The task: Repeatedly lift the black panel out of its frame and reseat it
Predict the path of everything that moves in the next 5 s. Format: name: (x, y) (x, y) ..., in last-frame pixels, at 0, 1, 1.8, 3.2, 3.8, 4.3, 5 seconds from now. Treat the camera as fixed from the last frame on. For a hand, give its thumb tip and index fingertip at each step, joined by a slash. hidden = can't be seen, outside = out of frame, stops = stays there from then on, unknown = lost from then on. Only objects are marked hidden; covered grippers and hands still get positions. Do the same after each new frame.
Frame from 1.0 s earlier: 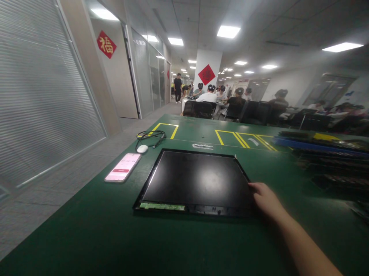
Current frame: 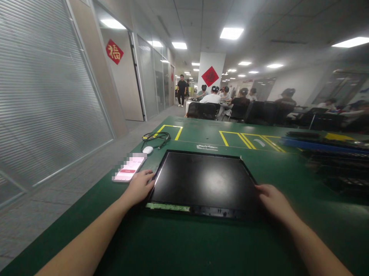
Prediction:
flat black panel: (205, 179) (203, 176) (203, 175) (213, 169) (257, 175) (294, 179) (288, 175)
left hand: (155, 180)/(157, 177) (160, 180)/(159, 168) (163, 175)/(164, 171) (153, 170)/(159, 160) (166, 175)/(166, 173) (167, 179)/(160, 186) (162, 175)/(156, 181)

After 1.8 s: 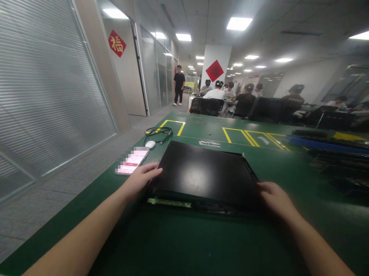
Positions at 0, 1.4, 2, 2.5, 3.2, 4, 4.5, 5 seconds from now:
flat black panel: (205, 170) (215, 165) (260, 172) (298, 178) (292, 173) (284, 171) stops
left hand: (165, 169)/(166, 165) (155, 164)/(161, 155) (167, 170)/(168, 167) (169, 173)/(162, 180) (164, 169)/(158, 175) (165, 177)/(165, 175) (166, 182)/(168, 180) (153, 180)/(165, 176)

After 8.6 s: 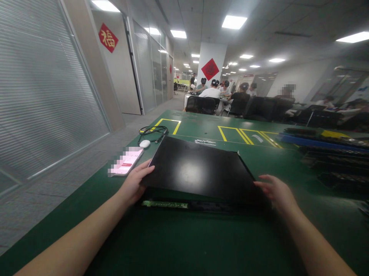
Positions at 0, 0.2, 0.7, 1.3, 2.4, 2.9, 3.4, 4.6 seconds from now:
right hand: (265, 177)/(261, 177) (265, 177)/(260, 179) (260, 179)/(255, 182) (256, 182)/(254, 184) stops

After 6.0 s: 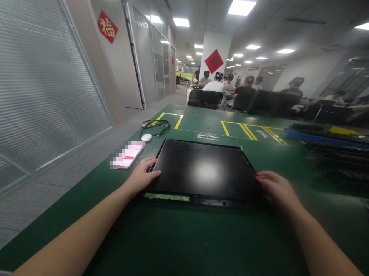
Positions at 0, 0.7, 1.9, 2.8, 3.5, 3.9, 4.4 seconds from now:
left hand: (162, 171)/(161, 162) (161, 172)/(160, 160) (156, 192)/(163, 178) (158, 188)/(163, 181) (157, 187)/(162, 170) (157, 188)/(165, 173) (157, 187)/(164, 179)
right hand: (260, 180)/(256, 176) (258, 179)/(256, 178) (249, 184)/(242, 179) (250, 183)/(243, 180) (257, 181)/(254, 176) stops

